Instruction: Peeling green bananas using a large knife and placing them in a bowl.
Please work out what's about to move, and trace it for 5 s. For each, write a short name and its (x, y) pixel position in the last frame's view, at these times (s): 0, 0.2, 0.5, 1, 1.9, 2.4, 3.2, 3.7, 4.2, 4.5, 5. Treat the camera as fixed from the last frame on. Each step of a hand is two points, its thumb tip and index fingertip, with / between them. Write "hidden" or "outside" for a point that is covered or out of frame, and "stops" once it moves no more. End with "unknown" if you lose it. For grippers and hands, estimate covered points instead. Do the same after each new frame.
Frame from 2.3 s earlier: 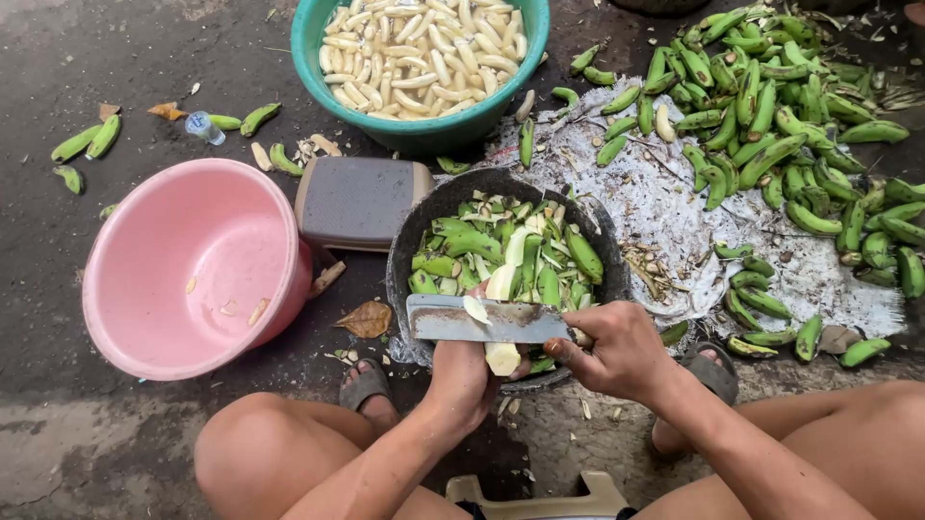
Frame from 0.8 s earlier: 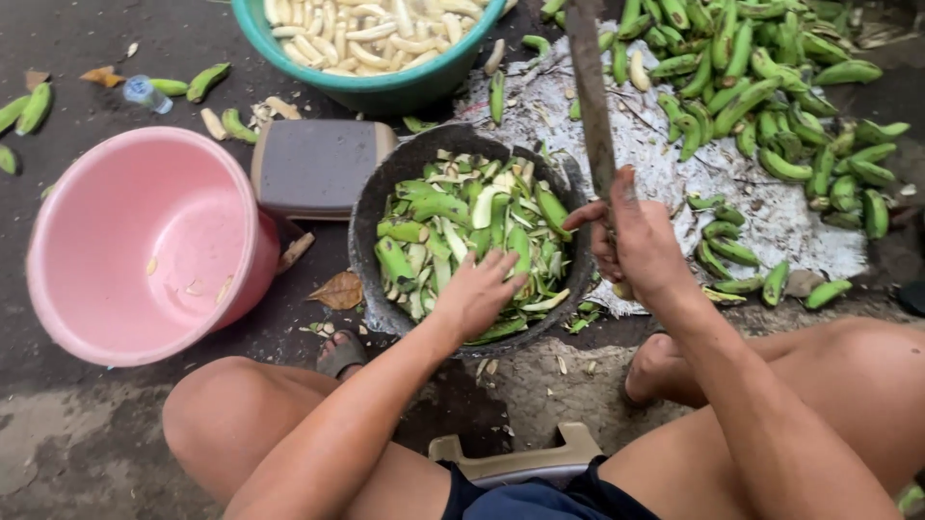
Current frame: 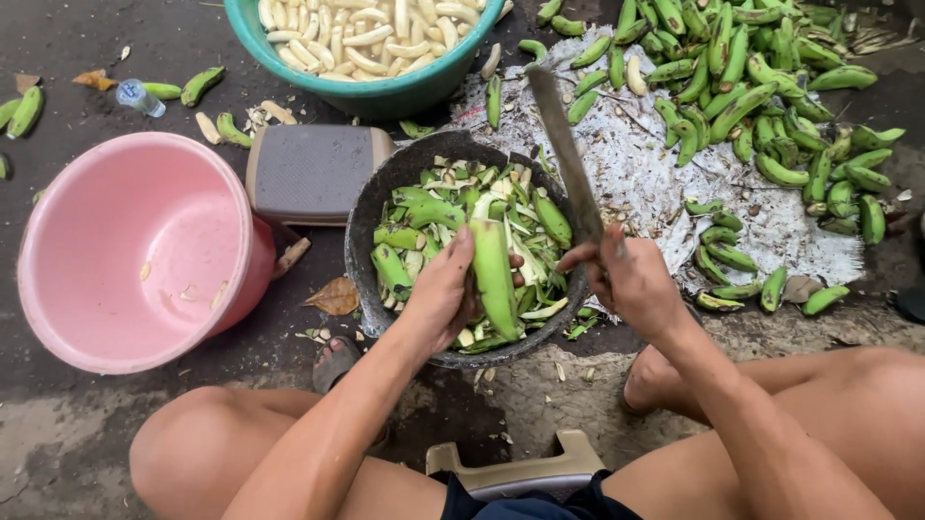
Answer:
large knife: (569, 166) (510, 266) (461, 346) (537, 283) (481, 324) (511, 310) (492, 300) (553, 243) (530, 181) (518, 186) (532, 174)
green banana: (494, 277) (476, 322) (480, 299) (477, 325) (481, 328) (405, 279) (417, 278) (422, 266) (503, 288) stops
left hand: (463, 230)/(486, 233) (530, 308)/(489, 271) (500, 316)/(477, 300) (512, 337)/(482, 310) (506, 354)/(501, 336) (428, 285)/(416, 246) (408, 264)/(413, 235) (421, 237)/(414, 216) (518, 337)/(495, 245) (505, 339)/(493, 253) (504, 325)/(498, 248)
right hand: (618, 221)/(566, 276) (564, 296)/(561, 327) (515, 357)/(567, 352) (540, 291)/(541, 330) (525, 330)/(555, 347) (560, 346)/(531, 394) (542, 330)/(541, 381) (552, 327)/(520, 345) (504, 304)/(510, 287) (508, 312)/(504, 300) (512, 299)/(516, 302)

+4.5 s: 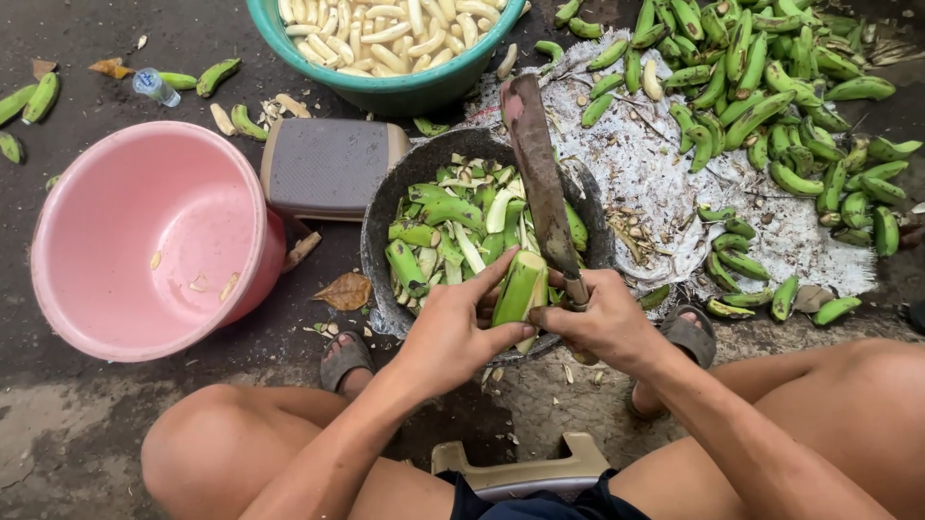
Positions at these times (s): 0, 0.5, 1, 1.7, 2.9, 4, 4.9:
large knife: (542, 185) (557, 173) (573, 160) (574, 179) (516, 284) (553, 183) (524, 235)
green banana: (519, 292) (524, 290) (530, 291) (508, 262) (450, 253) (505, 270) (462, 256)
left hand: (527, 338)/(516, 251) (526, 323)/(521, 246) (526, 312)/(523, 248) (512, 253)/(516, 226) (459, 248)/(465, 224) (541, 270)/(498, 242) (421, 213)/(439, 212)
right hand: (527, 311)/(523, 299) (532, 298)/(536, 301) (540, 295)/(548, 296) (536, 284)/(534, 263) (565, 328)/(551, 382) (529, 302)/(526, 278) (580, 285)/(519, 325)

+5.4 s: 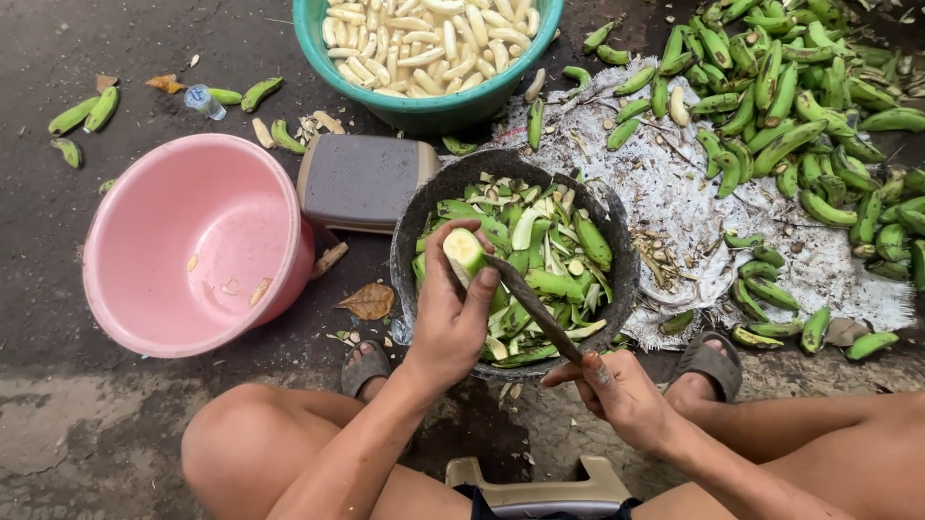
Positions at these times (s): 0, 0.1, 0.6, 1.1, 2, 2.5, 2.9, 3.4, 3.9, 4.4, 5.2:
large knife: (532, 306) (533, 309) (536, 289) (532, 281) (557, 194) (558, 189) (627, 165) (495, 282) (500, 268) (530, 267) (512, 291)
green banana: (474, 267) (473, 267) (478, 262) (479, 256) (546, 301) (542, 295) (516, 298) (503, 306) (502, 311) (490, 279) (458, 269)
left hand: (491, 267)/(482, 228) (496, 272)/(482, 233) (480, 255)/(489, 223) (459, 241)/(476, 207) (558, 309)/(546, 253) (546, 299)/(547, 253) (511, 276)/(521, 250) (481, 263)/(509, 294) (475, 276)/(509, 298) (449, 242)/(481, 234) (466, 258)/(468, 234)
right hand: (588, 354)/(545, 386) (586, 359)/(545, 395) (594, 326)/(595, 395) (596, 314)/(581, 381) (547, 321)/(554, 322) (548, 302)/(557, 309) (592, 258)/(597, 283) (550, 324)/(589, 332) (551, 306)/(584, 332) (586, 312)/(555, 373) (565, 328)/(548, 382)

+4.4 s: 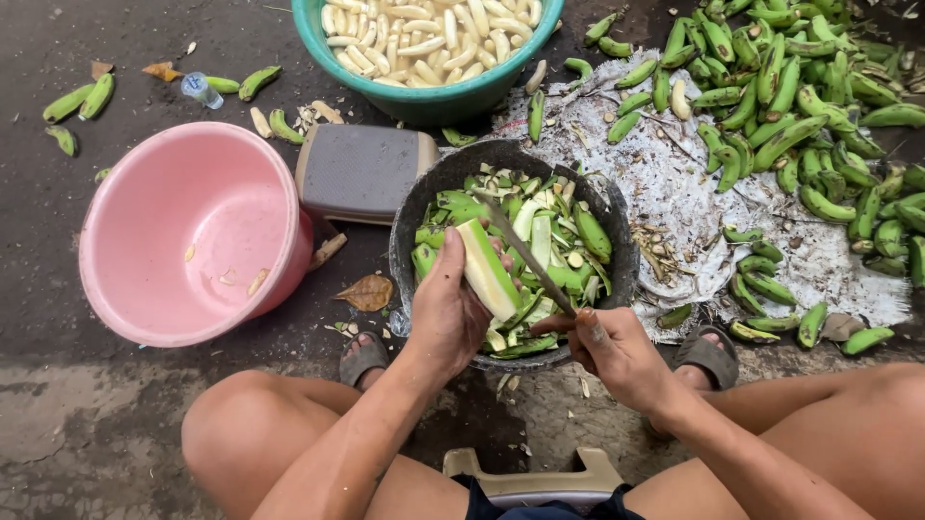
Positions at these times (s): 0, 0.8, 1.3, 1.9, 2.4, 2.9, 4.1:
large knife: (529, 259) (511, 283) (530, 261) (564, 230) (653, 183) (684, 159) (711, 154)
green banana: (488, 270) (457, 259) (469, 251) (471, 249) (498, 302) hidden hidden
left hand: (447, 233)/(480, 225) (465, 247)/(467, 223) (465, 240)/(482, 206) (444, 203)/(488, 192) (489, 262)/(506, 281) (502, 237)/(494, 214) (566, 306)/(554, 304)
right hand: (585, 304)/(553, 365) (563, 319)/(546, 374) (601, 297)/(567, 351) (618, 287)/(570, 336) (689, 252)/(607, 297) (712, 231)/(617, 273) (740, 214)/(634, 252)

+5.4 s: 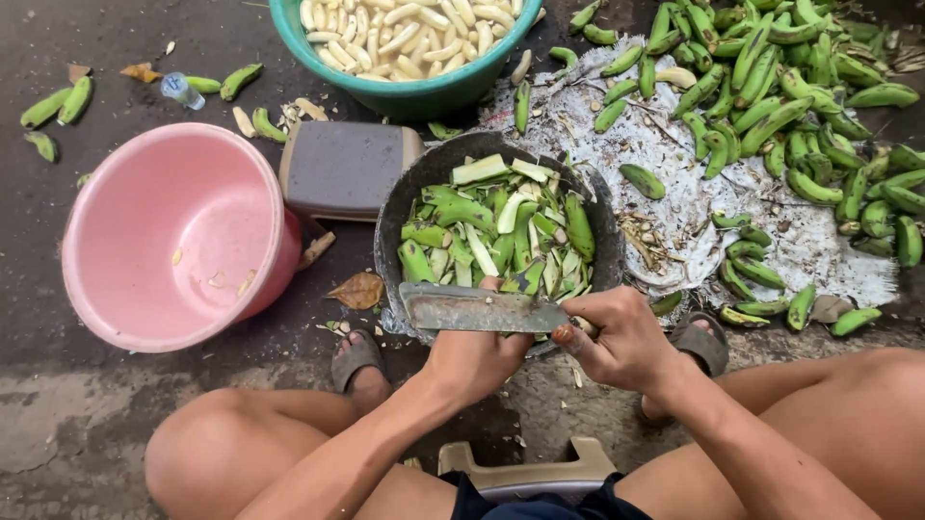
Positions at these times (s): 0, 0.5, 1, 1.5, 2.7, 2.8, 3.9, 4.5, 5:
large knife: (488, 311) (535, 237) (507, 303) (560, 287) (511, 297) (501, 286) (497, 271) (486, 260) (581, 177)
green banana with dark spot: (512, 293) (463, 274) (494, 303) (515, 315) (421, 262) (422, 259) (428, 243) (431, 242) (499, 263)
left hand: (521, 330)/(512, 311) (493, 280)/(464, 250) (529, 308)/(511, 323) (545, 337)/(517, 305) (453, 271)/(439, 235) (444, 262)/(439, 234) (405, 237)/(414, 202) (405, 222)/(432, 192) (525, 249)/(491, 219)
right hand: (547, 323)/(593, 342) (579, 272)/(560, 328) (561, 324)/(589, 354) (572, 295)/(566, 339) (561, 346)/(540, 392) (552, 336)/(542, 376) (547, 316)/(522, 379) (549, 300)/(555, 362) (543, 309)/(543, 278)

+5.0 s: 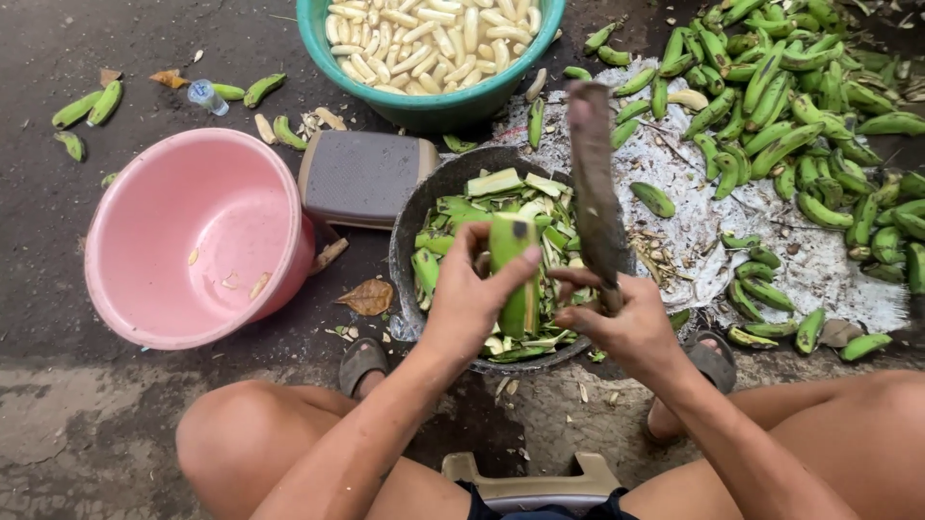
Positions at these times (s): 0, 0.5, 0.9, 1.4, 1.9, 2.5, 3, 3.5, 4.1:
large knife: (596, 191) (533, 203) (543, 199) (596, 170) (525, 227) (514, 217) (538, 235) (614, 150) (575, 205)
green banana with dark spot: (515, 272) (530, 293) (544, 296) (555, 287) (516, 302) (515, 297) (509, 309) (538, 279) (551, 289)
left hand: (541, 258)/(507, 229) (546, 300)/(527, 259) (549, 303)/(540, 261) (535, 268)/(535, 255) (481, 267)/(505, 272) (478, 246)/(511, 269) (469, 230)/(513, 268) (557, 281)/(531, 246) (552, 287)/(577, 271)
right hand: (555, 318)/(555, 287) (540, 315)/(543, 305) (552, 314)/(557, 309) (579, 283)/(590, 299) (524, 326)/(526, 332) (525, 316)/(535, 327) (526, 309)/(527, 310) (564, 281)/(576, 291) (607, 272)/(564, 310)

